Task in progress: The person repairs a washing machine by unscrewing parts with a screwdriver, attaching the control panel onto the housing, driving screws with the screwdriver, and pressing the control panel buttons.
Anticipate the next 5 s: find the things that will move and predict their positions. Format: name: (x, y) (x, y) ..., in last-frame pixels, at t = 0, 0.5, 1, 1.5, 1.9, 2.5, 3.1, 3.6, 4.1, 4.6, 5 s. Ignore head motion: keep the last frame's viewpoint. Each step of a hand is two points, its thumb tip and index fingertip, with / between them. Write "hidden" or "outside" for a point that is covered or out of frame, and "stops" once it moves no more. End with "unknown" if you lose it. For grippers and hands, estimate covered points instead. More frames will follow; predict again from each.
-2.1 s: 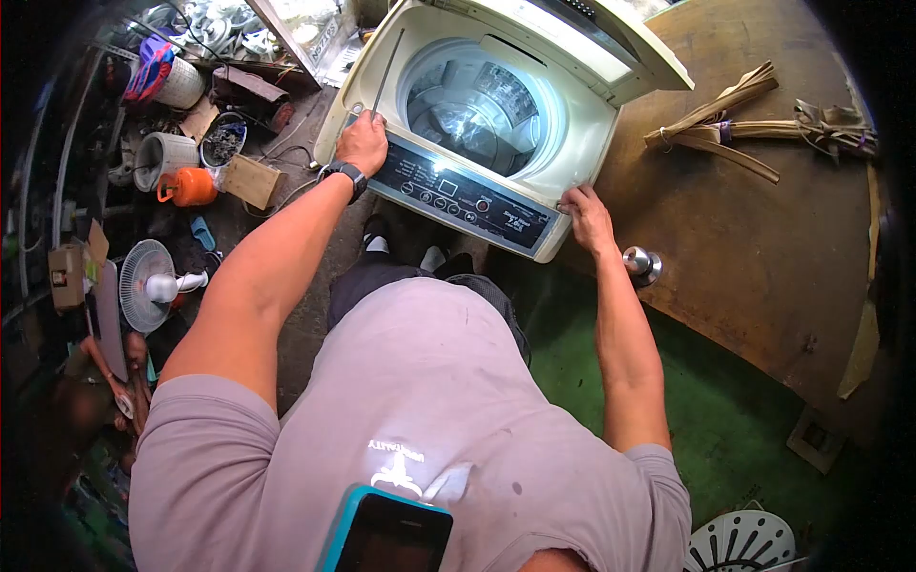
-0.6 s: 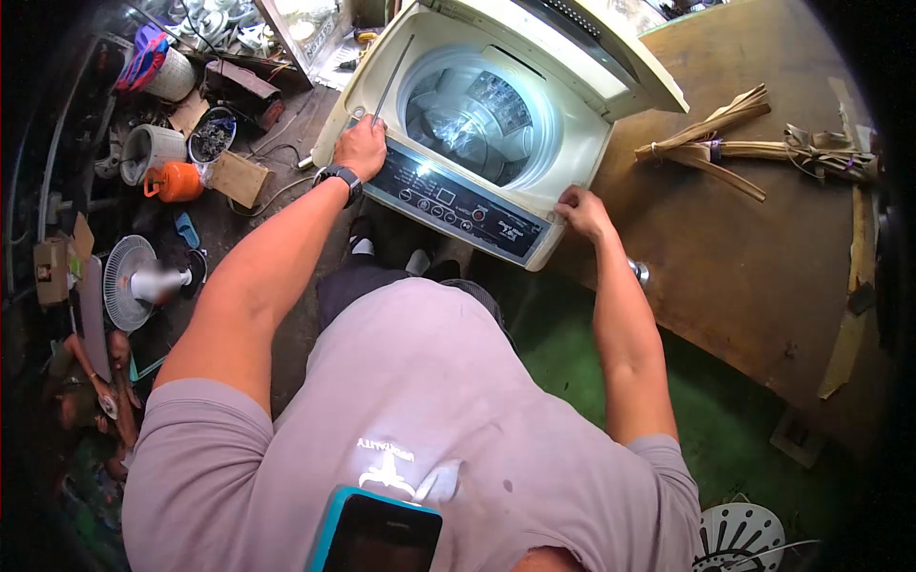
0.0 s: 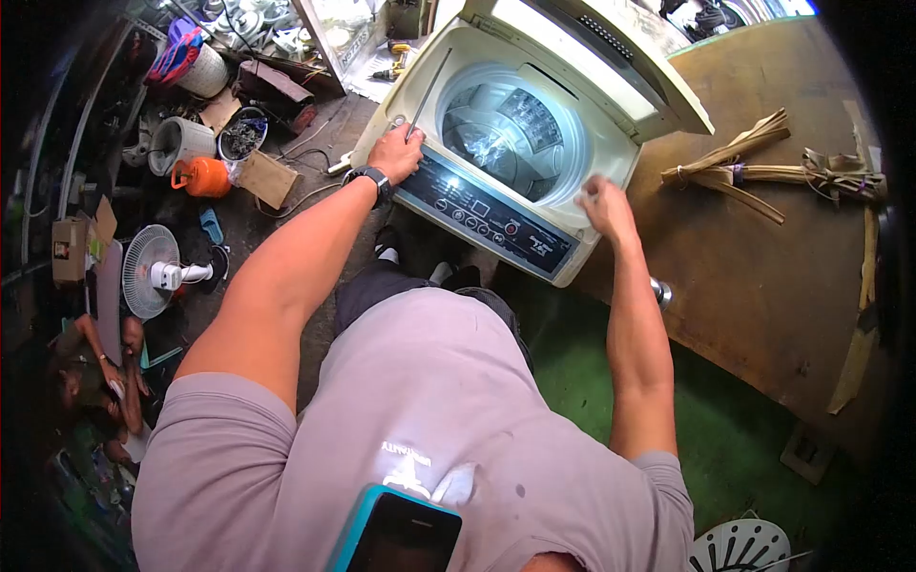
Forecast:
long screwdriver with blue-black handle: (418, 114) (414, 117) (414, 119) (413, 128) (410, 135) (403, 127) (323, 195) (302, 155) (351, 170) (332, 174) (324, 201)
cream washing machine lid with window: (601, 54) (581, 39) (581, 41) (579, 32) (581, 46) (575, 40) (523, 115) (528, 127) stops
turquoise keypad mobile phone: (399, 536) (399, 536) (399, 536) (399, 536) (399, 536) (399, 536) (399, 536) (399, 536) (174, 434) (286, 250) (293, 240)
left hand: (420, 133)/(418, 140) (418, 133)/(420, 142) (418, 134)/(421, 141) (418, 140)/(423, 142) (413, 143)/(420, 140) (413, 140)/(418, 142) (338, 201)/(343, 204) (309, 167)/(314, 170) (341, 198)/(353, 202) (258, 197)/(331, 209) (281, 249)/(317, 216)
right hand: (579, 201)/(590, 189) (600, 77)/(615, 48) (595, 69)/(620, 51) (594, 73)/(615, 45) (533, 100)/(536, 88) (587, 63)/(604, 44) (538, 142)/(542, 130) (287, 253)/(292, 182) (239, 503)/(165, 402) (314, 321)/(343, 266) (299, 287)/(326, 252)

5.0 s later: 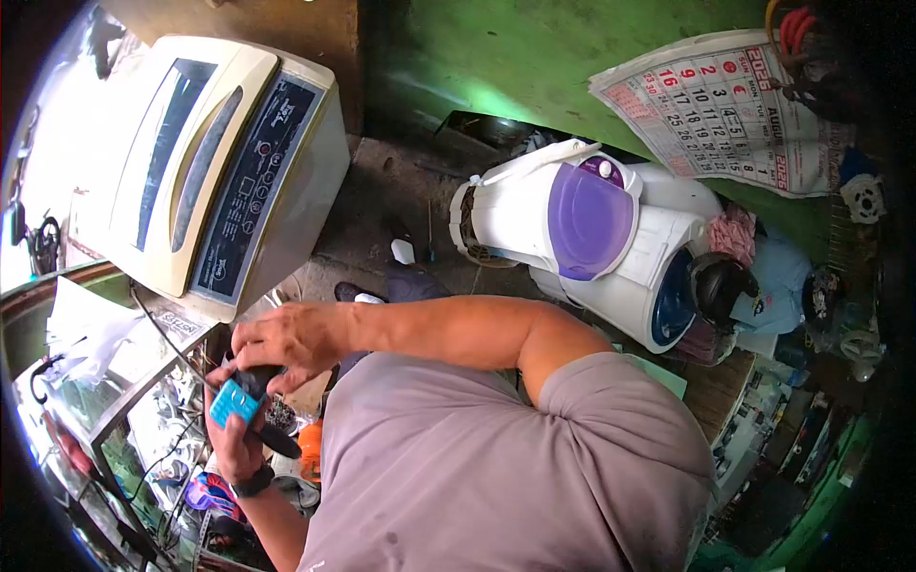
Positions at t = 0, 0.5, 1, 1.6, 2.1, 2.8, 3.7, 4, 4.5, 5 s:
long screwdriver with blue-black handle: (197, 372) (169, 373) (172, 412) (118, 292) (110, 232) (114, 212) (50, 158) (64, 141) (64, 130) (86, 150)
turquoise keypad mobile phone: (243, 396) (219, 345) (204, 380) (149, 273) (141, 221) stops
white water inlet hose: (532, 163) (526, 169) (559, 130) (583, 260) (280, 357) (35, 309) hidden (26, 216) hidden (51, 161)
left hand: (232, 415)/(225, 372) (202, 368)/(191, 348) (188, 401)/(181, 385) (128, 290)/(131, 277) (127, 226)/(128, 222) (114, 224)/(118, 227) (49, 179)/(58, 166) (63, 162)/(66, 147) (61, 143)/(68, 127) (82, 159)/(90, 150)
right hand: (284, 392)/(243, 367) (548, 180)/(543, 157) (580, 142)/(582, 128) (656, 163)/(689, 138) (298, 126)/(298, 29) (70, 342)/(27, 275) (47, 241)/(46, 238) (53, 227)/(52, 219) (87, 113)/(98, 106) (76, 141)/(83, 137)

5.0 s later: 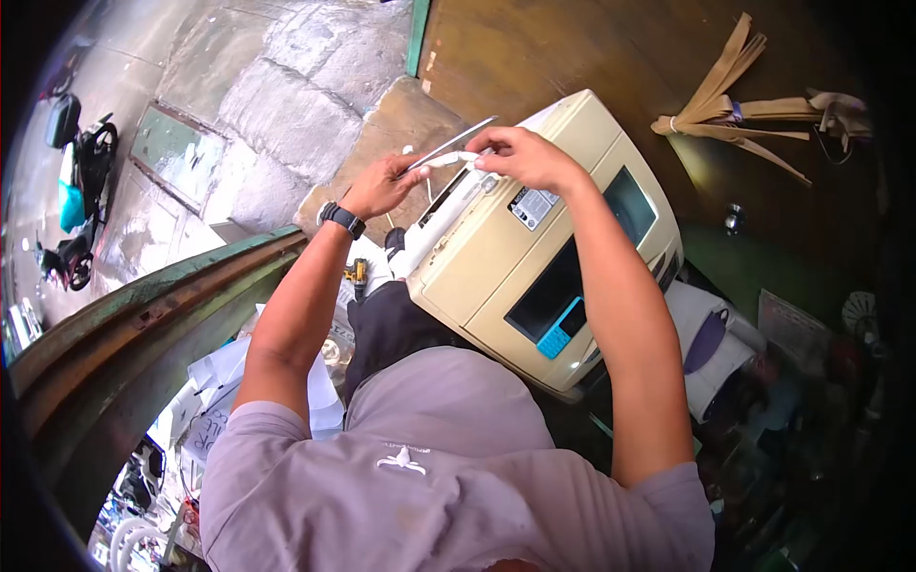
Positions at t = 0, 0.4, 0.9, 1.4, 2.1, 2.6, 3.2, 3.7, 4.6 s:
long screwdriver with blue-black handle: (429, 156) (431, 168) stops
white water inlet hose: (426, 166) (431, 176) (436, 181) stops
left hand: (431, 173)/(430, 158) (431, 180)/(428, 175) (437, 184)/(431, 185) (440, 185)/(437, 188) stops
right hand: (475, 161)/(468, 151) (469, 179)/(470, 172) (476, 182)/(479, 169) (468, 188)/(478, 164) (473, 190)/(474, 168) (469, 184)/(479, 159) (464, 189)/(473, 173) (464, 195)/(469, 169) (466, 192)/(471, 161)

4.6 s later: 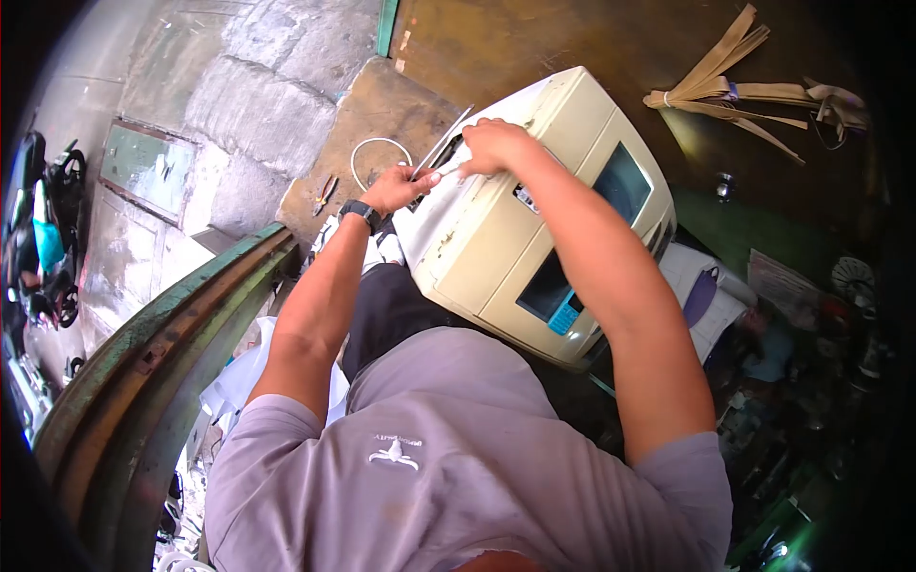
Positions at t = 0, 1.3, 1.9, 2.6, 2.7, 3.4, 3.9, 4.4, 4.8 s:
long screwdriver with blue-black handle: (426, 160) (416, 167) (421, 159) (433, 138) (436, 111) (606, 160) (607, 177) (610, 170) (616, 172)
white water inlet hose: (435, 174) (434, 184) (430, 183) (415, 171) (432, 159) (440, 207) (432, 200) (453, 188) (453, 188)
left hand: (437, 178)/(433, 179) (437, 181)/(429, 183) (431, 184)/(424, 191) (435, 160)/(430, 166) (443, 133)/(438, 139) (597, 147)/(616, 151) (605, 179)/(613, 161) (605, 171)/(615, 162) (609, 165)/(620, 166)
right hand: (468, 180)/(469, 146) (478, 172)/(472, 159) (482, 165)/(479, 170) (468, 152)/(477, 148) (472, 151)/(483, 146) (477, 157)/(481, 162) (487, 156)/(491, 160) (577, 217)/(592, 208) (637, 283)/(654, 276)

